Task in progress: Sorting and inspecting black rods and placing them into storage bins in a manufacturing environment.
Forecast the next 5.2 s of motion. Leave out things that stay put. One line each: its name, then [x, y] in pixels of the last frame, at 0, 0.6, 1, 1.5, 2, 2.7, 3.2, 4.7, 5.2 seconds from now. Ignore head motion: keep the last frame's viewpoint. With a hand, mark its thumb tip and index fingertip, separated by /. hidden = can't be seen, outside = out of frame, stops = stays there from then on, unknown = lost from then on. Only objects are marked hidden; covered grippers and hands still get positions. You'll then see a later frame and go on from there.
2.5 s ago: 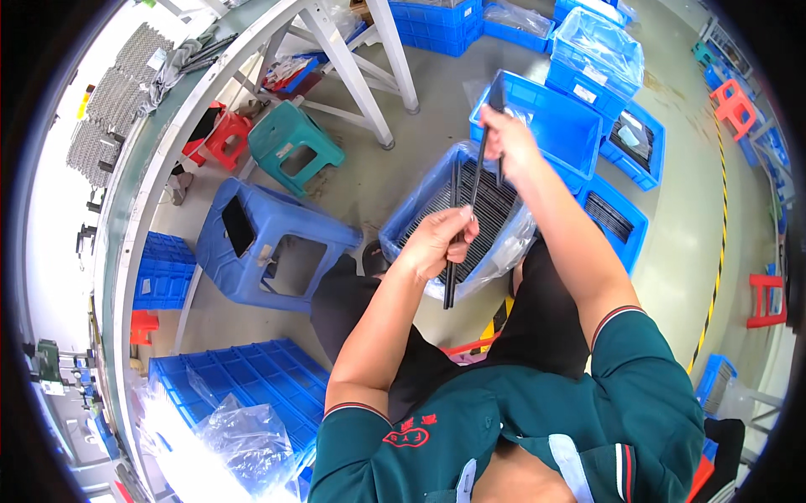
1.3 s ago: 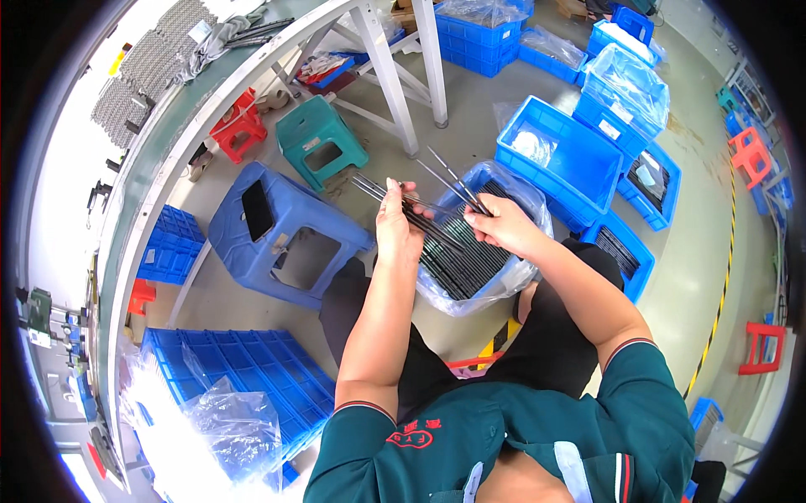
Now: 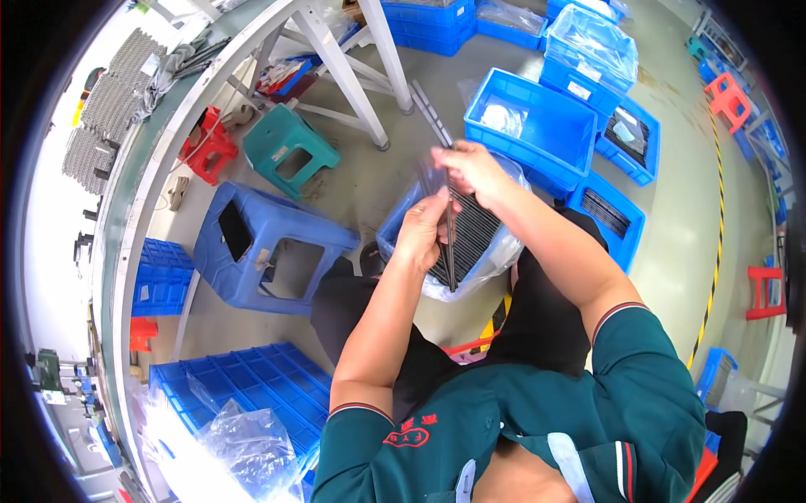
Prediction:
bundle of black rods: [447, 207] [443, 225] [411, 218] [400, 220] [404, 215] [438, 229] [434, 226] [418, 208] [444, 227]
left hand: [444, 190]/[453, 209] [437, 192]/[448, 210] [382, 178]/[397, 189] [349, 180]/[369, 184] [368, 174]/[386, 181] [433, 185]/[441, 208] [428, 189]/[441, 208] [403, 179]/[423, 202] [447, 194]/[454, 216]
right hand: [438, 145]/[445, 158] [427, 171]/[443, 185] [432, 174]/[433, 186] [433, 212]/[434, 219] [426, 206]/[415, 208] [429, 158]/[431, 172] [466, 122]/[470, 140] [421, 186]/[413, 176] [436, 143]/[444, 161]

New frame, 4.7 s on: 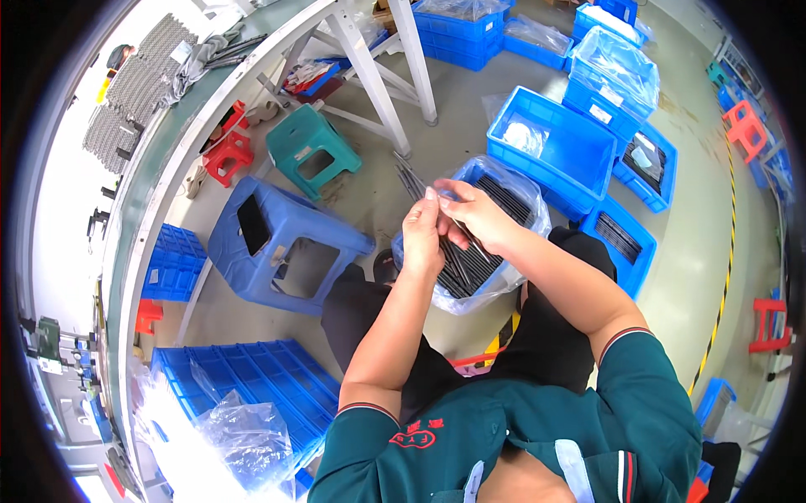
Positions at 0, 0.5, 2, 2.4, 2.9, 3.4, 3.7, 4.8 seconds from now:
bundle of black rods: [438, 220] [462, 240] [439, 264] [440, 268] [444, 268] [436, 266] hidden hidden
small metal ring gauge: hidden hidden [355, 221] [352, 226] [350, 226] [353, 225] [358, 220] [408, 211]
left hand: [426, 190]/[444, 214] [468, 209]/[472, 231] [340, 212]/[364, 229] [334, 217]/[361, 233] [332, 218]/[358, 234] [333, 216]/[360, 235] [339, 211]/[366, 229] [401, 201]/[410, 215]
right hand: [443, 199]/[435, 188] [460, 158]/[466, 176] [416, 249]/[426, 255] [432, 273]/[438, 262] [449, 269]/[451, 264] [438, 263]/[440, 263] [449, 248]/[448, 250] [619, 259]/[621, 252]

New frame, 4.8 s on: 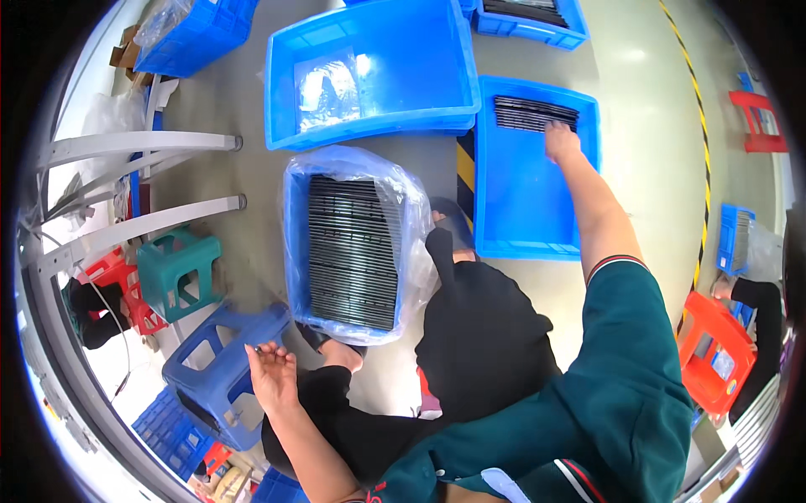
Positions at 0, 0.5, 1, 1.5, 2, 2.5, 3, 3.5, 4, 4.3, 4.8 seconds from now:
bundle of black rods: [534, 121] [531, 139] [532, 169] [538, 195] [508, 242] [415, 369] outside outside outside outside outside
small metal ring gauge: [258, 350] [259, 343] [258, 350] [249, 368] [241, 390] [221, 405] [207, 404] [210, 405] [208, 411] [205, 423] [204, 422]
left hand: [245, 347]/[262, 351] [247, 341]/[264, 344] [245, 350]/[263, 353] [237, 367]/[256, 369] [229, 392]/[249, 390] [211, 406]/[230, 405] [198, 405]/[214, 400] [203, 409]/[213, 401] [201, 416]/[214, 407] [199, 428]/[210, 418] [196, 427]/[209, 416]
right hand: [553, 140]/[552, 127] [551, 148]/[549, 139] [547, 175]/[548, 172] [556, 203]/[553, 194] [569, 208]/[568, 201] [564, 188]/[579, 210] [245, 392]/[271, 377] [286, 398]/[296, 394] [283, 413]/[296, 408] [286, 427]/[296, 421] [286, 414]/[296, 407]

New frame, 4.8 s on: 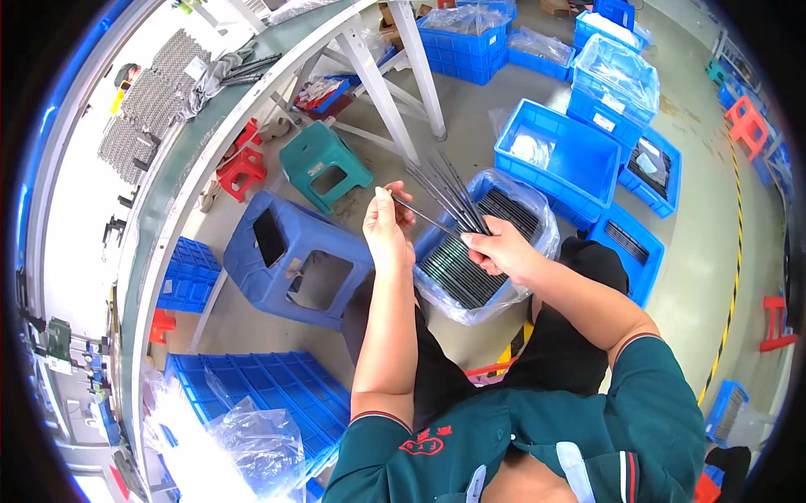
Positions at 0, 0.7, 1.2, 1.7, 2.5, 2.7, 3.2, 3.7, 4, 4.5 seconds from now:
bundle of black rods: [458, 211] [467, 199] [500, 158] [563, 133] [452, 208] [447, 215] [462, 205] [488, 189] [520, 175] [489, 212]
left hand: [378, 187]/[398, 194] [439, 202]/[454, 210] [479, 219]/[488, 239] [467, 229]/[473, 248] [370, 201]/[387, 202] [372, 199]/[392, 201] [442, 205]/[457, 218] [484, 224]/[489, 242] [482, 235]/[484, 256] [469, 226]/[479, 249]
right hand: [465, 238]/[475, 240] [465, 219]/[467, 226] [488, 178]/[485, 191] [543, 128]/[544, 147] [466, 230]/[471, 230] [463, 240]/[467, 235] [461, 213]/[466, 221] [479, 181]/[486, 194] [516, 138]/[520, 156] [498, 166]/[505, 181]

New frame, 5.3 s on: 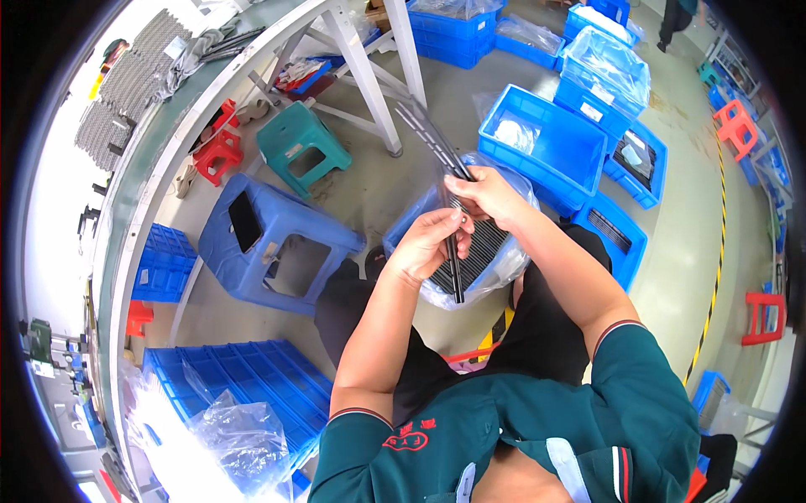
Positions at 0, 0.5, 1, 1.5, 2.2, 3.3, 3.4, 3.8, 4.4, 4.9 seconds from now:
bundle of black rods: [453, 189] [429, 201] [430, 206] [448, 189] [455, 239] [418, 214] [417, 215] [437, 216] [458, 260] [457, 237]
left hand: [456, 212]/[466, 228] [365, 178]/[386, 182] [375, 179]/[393, 179] [429, 186]/[442, 201] [452, 213]/[462, 232] [368, 182]/[387, 185] [375, 182]/[396, 186] [422, 184]/[437, 196] [476, 228]/[479, 248] [455, 207]/[466, 222]
right hand: [448, 179]/[459, 192] [459, 206]/[466, 210] [455, 217]/[463, 220] [459, 170]/[463, 172] [503, 135]/[504, 151] [454, 221]/[451, 217] [452, 220]/[448, 214] [452, 190]/[456, 192] [531, 100]/[530, 117] [445, 191]/[461, 199]

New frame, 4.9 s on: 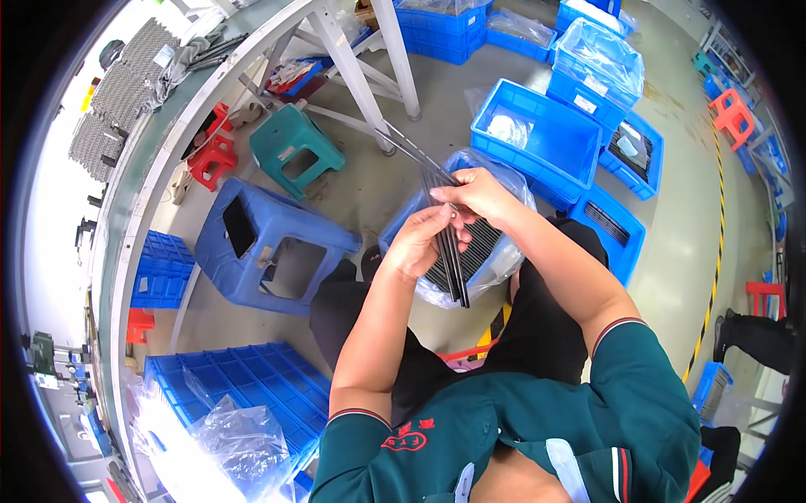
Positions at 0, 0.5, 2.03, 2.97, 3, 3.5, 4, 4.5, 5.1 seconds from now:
bundle of black rods: [448, 236] [448, 227] [420, 221] [447, 240] [447, 241] [402, 222] [391, 221] [434, 231] [446, 244]
left hand: [445, 206]/[457, 221] [448, 208]/[462, 227] [410, 184]/[426, 195] [439, 201]/[453, 215] [439, 202]/[453, 216] [378, 184]/[396, 193] [363, 185]/[382, 189] [440, 198]/[448, 214] [447, 208]/[458, 223]
right hand: [436, 190]/[452, 198] [441, 178]/[450, 184] [436, 196]/[432, 202] [446, 168]/[455, 185] [440, 176]/[451, 192] [448, 193]/[435, 193] [443, 227]/[425, 208] [435, 166]/[440, 182] [453, 160]/[461, 174]

